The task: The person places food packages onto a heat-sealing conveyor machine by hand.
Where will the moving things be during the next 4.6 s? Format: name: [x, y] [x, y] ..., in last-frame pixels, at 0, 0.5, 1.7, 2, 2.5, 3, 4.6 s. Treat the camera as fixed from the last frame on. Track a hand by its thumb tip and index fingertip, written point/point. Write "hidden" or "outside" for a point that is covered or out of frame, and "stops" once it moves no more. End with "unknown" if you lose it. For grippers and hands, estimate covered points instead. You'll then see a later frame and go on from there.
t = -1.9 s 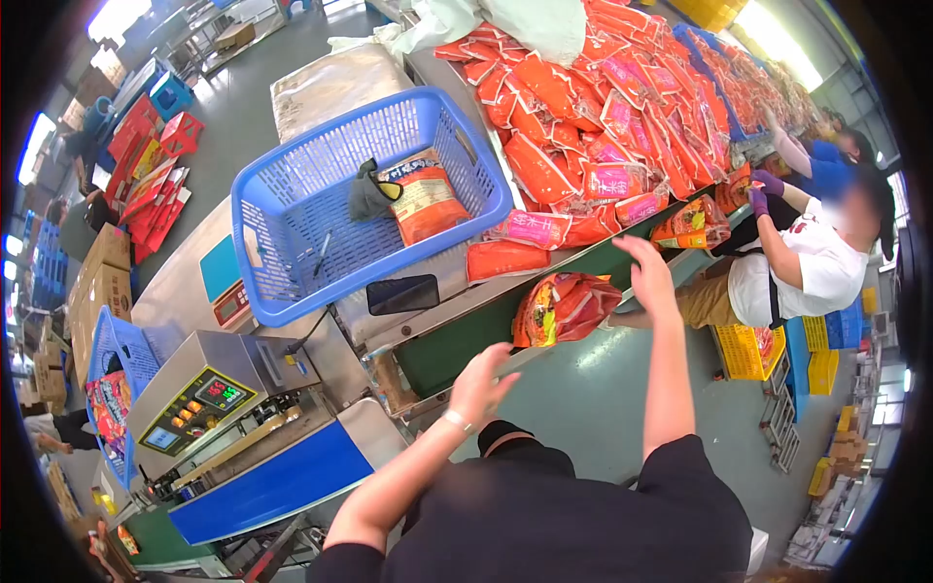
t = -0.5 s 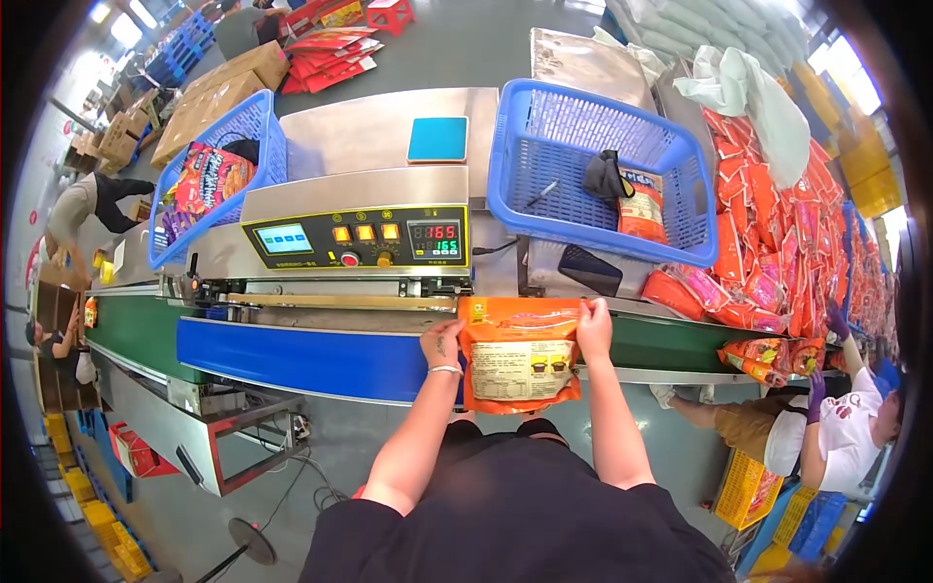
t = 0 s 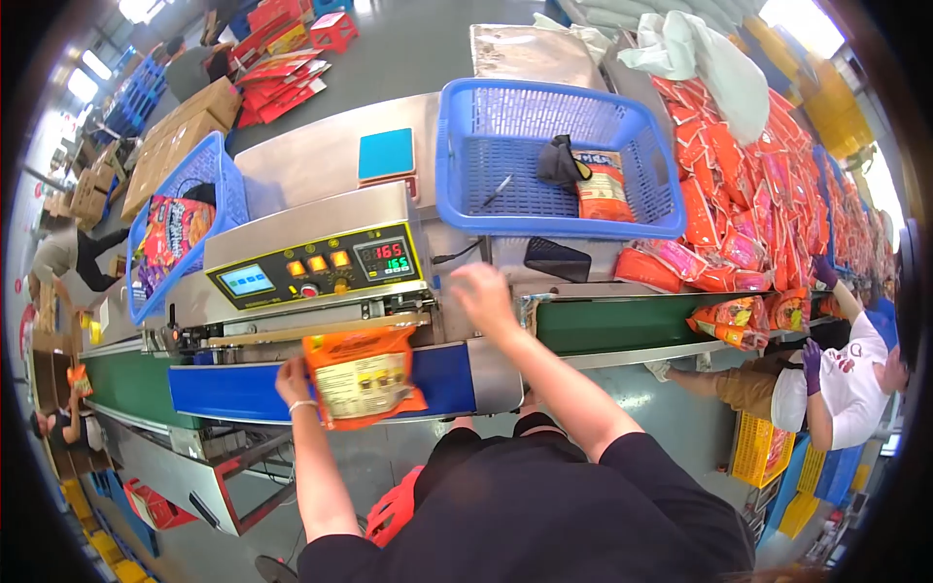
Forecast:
orange food pouch: [363, 376] [83, 397] stops
orange food pouch: [729, 321] [729, 321] [553, 356] [541, 367] [493, 368] [470, 355] [138, 406]
left hand: [296, 355]/[299, 356] [383, 374]/[385, 367] [500, 388]/[496, 357] [499, 390]/[500, 371] [424, 356]/[422, 355] [401, 334]/[402, 333] [485, 399]/[489, 388]
right hand: [457, 288]/[460, 279] [540, 244]/[557, 227] [597, 338]/[592, 332] [585, 343]/[585, 336] [551, 298]/[558, 306] [512, 295]/[524, 300] [676, 313]/[671, 305]

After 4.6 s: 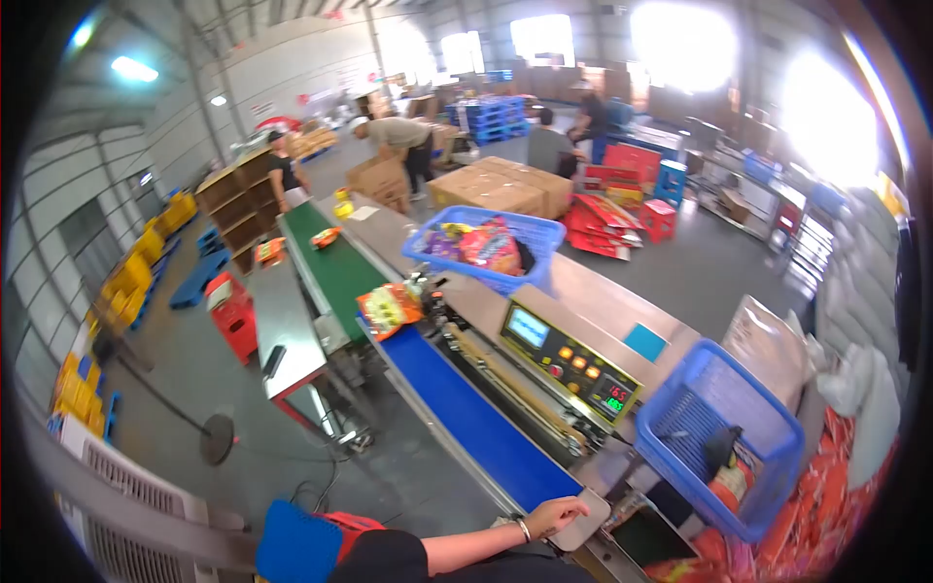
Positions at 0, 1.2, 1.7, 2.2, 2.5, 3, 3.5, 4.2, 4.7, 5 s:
orange food pouch: hidden [636, 437] [597, 452] [528, 402] [487, 389] [491, 296] stops
orange food pouch: hidden outside outside outside outside outside [644, 512] [622, 467] [609, 459] [610, 468]
left hand: [576, 513]/[585, 510] [567, 482]/[569, 482] [578, 459]/[574, 460] [521, 407]/[521, 410] [468, 373]/[466, 372] [579, 476]/[585, 472] [592, 540]/[625, 505] [564, 490]/[569, 479] [559, 455]/[559, 455] [581, 460]/[577, 460]
right hand: [711, 574]/[712, 569] [635, 500]/[639, 499] [648, 502]/[645, 512] [594, 458]/[599, 467] [624, 493]/[628, 497] outside [633, 536]/[641, 533] [614, 507]/[620, 499] [648, 493]/[647, 501] [650, 505]/[650, 516]

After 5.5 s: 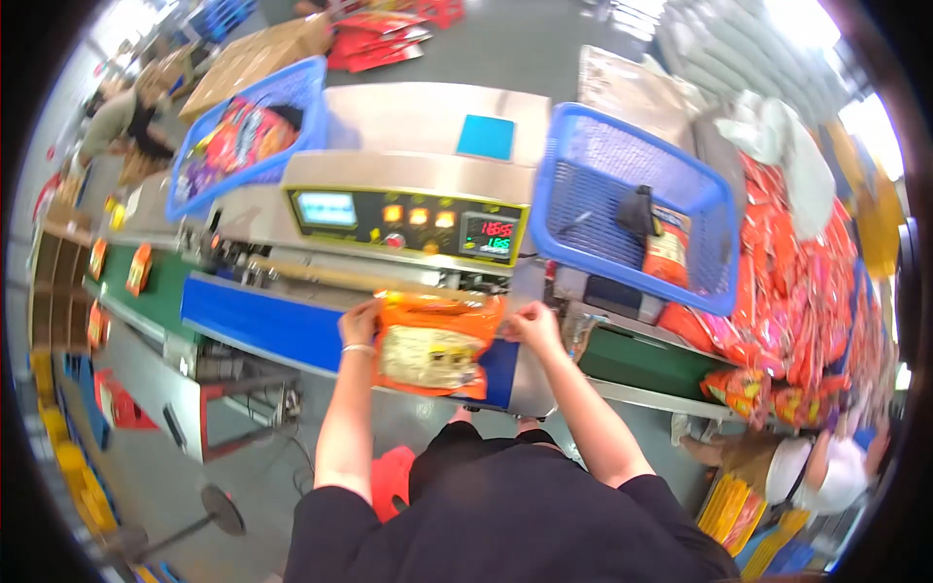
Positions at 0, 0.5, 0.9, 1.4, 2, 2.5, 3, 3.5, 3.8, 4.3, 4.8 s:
orange food pouch: [434, 344] [154, 273] stops
orange food pouch: [736, 392] [736, 392] [723, 379] [575, 386] [587, 403] [564, 375] [456, 355] [187, 280] stops
orange food pouch: [799, 405] [799, 405] [799, 405] [799, 405] [799, 405] [799, 405] [799, 405] [799, 405] [799, 405] [698, 389] [590, 371]
left hand: [375, 303]/[376, 303] [497, 330]/[500, 319] [654, 418]/[672, 393] [549, 383]/[548, 340] [516, 398]/[518, 384] [497, 330]/[493, 329] [412, 310]/[411, 311] [359, 319]/[354, 311] [633, 388]/[642, 377] [592, 383]/[596, 366] [485, 368]/[488, 364]
right hand: [511, 316]/[515, 319] [715, 383]/[735, 382] [694, 409]/[697, 405] [523, 421]/[526, 409] [600, 398]/[601, 387] [616, 334]/[618, 341] [531, 314]/[540, 320] [599, 364]/[598, 365] [749, 405]/[756, 390] [695, 403]/[701, 400] [611, 353]/[614, 358]

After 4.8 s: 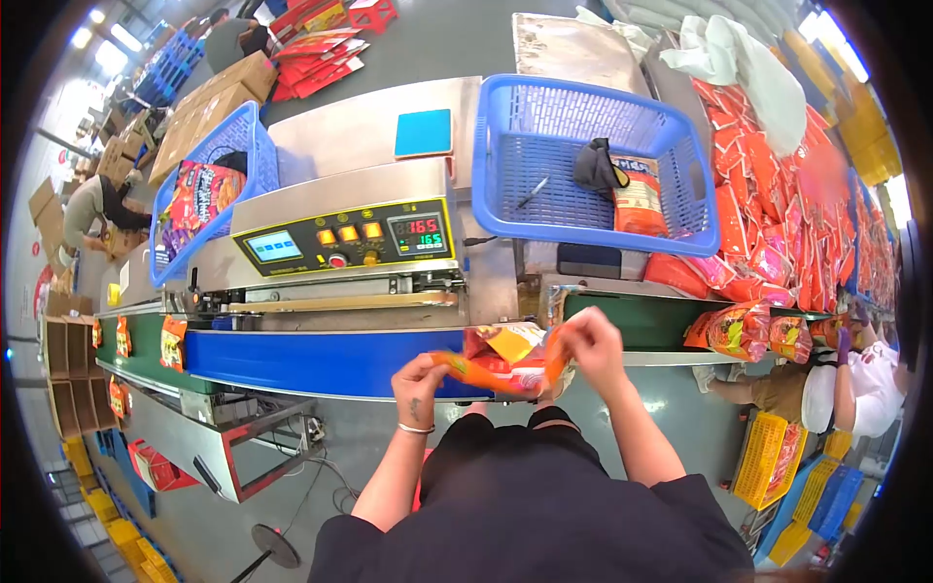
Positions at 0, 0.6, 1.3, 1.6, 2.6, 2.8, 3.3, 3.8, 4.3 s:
orange food pouch: [503, 360] [475, 343] [174, 340] stops
orange food pouch: [729, 331] [729, 331] [729, 331] [711, 329] [471, 340] [429, 344] [125, 347] stops
orange food pouch: [789, 338] [789, 338] [789, 338] [789, 338] [789, 338] [789, 338] [789, 338] [564, 359] [532, 348]
left hand: [443, 365]/[445, 361] [425, 320]/[424, 317] [616, 349]/[613, 325] [629, 343]/[630, 337] [420, 315]/[419, 315] [368, 323]/[368, 325] [643, 345]/[645, 325] [556, 368]/[560, 360] [465, 320]/[463, 320]
right hand: [568, 326]/[572, 331] [544, 288]/[553, 291] [731, 331]/[742, 311] [710, 331]/[713, 329] [540, 285]/[547, 287] [491, 290]/[497, 291] [729, 354]/[732, 336] [658, 356]/[664, 353] [592, 297]/[597, 303]

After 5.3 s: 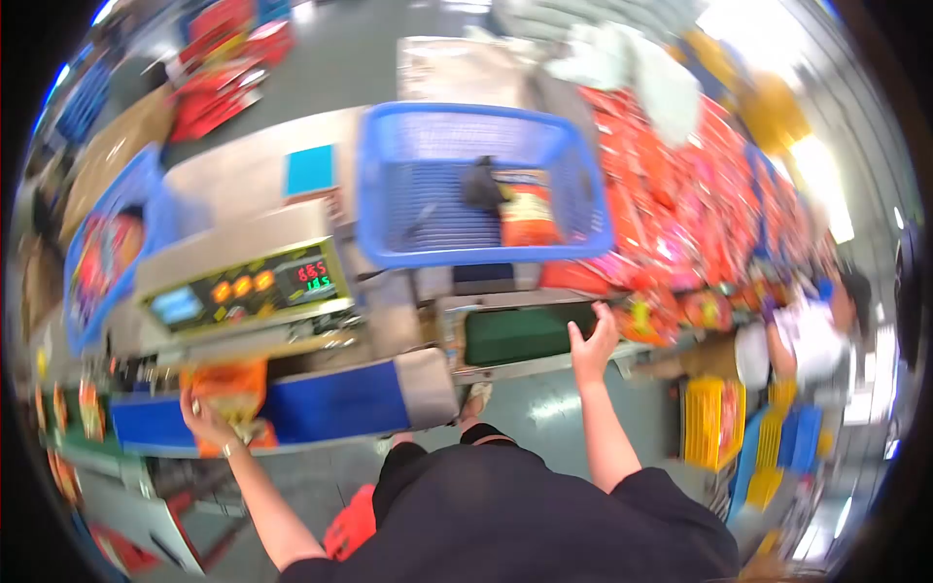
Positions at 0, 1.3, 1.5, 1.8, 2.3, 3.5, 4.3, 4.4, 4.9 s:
orange food pouch: [229, 404] [48, 424] stops
orange food pouch: [644, 318] [422, 386] [427, 378] [381, 380] [89, 423] stops
orange food pouch: [706, 310] [706, 310] [706, 310] [706, 310] [706, 310] [372, 434] [338, 482] [323, 482] [374, 399]
left hand: [202, 389]/[195, 382] [359, 384]/[359, 381] [363, 356]/[361, 356] [316, 358]/[317, 359] [218, 398]/[216, 395] [376, 438]/[355, 399] [354, 418]/[352, 409] [337, 412]/[339, 408] [361, 352]/[359, 352]
right hand: [572, 327]/[598, 311] [485, 335]/[488, 339] [483, 316]/[488, 322] [424, 318]/[436, 321] [457, 334]/[466, 323] [461, 401]/[448, 369] [441, 362]/[444, 358] [446, 341]/[450, 345] [471, 310]/[481, 317]

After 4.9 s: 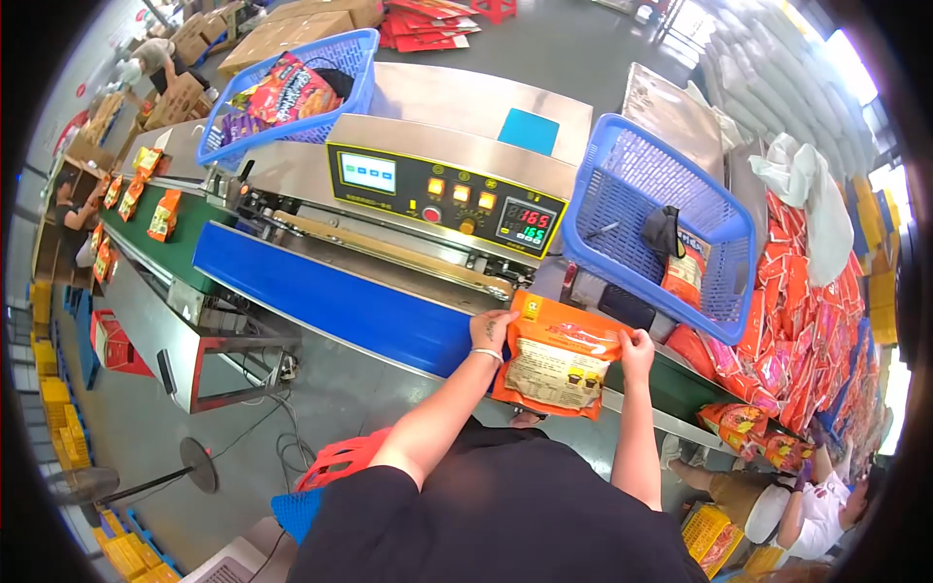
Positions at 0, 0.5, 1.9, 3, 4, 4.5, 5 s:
orange food pouch: [558, 357] [443, 320] [343, 250] stops
orange food pouch: [733, 427] [733, 427] [667, 397] [467, 327] [785, 442] stops
orange food pouch: [787, 452] [787, 452] [787, 452] [787, 452] [787, 452] [789, 433] [667, 396]
left hand: [516, 312]/[512, 312] [384, 279]/[384, 277] [539, 371]/[545, 362] [387, 275]/[386, 276] [648, 420]/[660, 411] [652, 397]/[661, 393] [533, 374]/[537, 369]
right hand: [621, 330]/[625, 340] [532, 307]/[542, 310] [641, 381]/[641, 379] [548, 306]/[551, 305] [735, 441]/[743, 427] [731, 428]/[739, 429] [637, 371]/[642, 367]

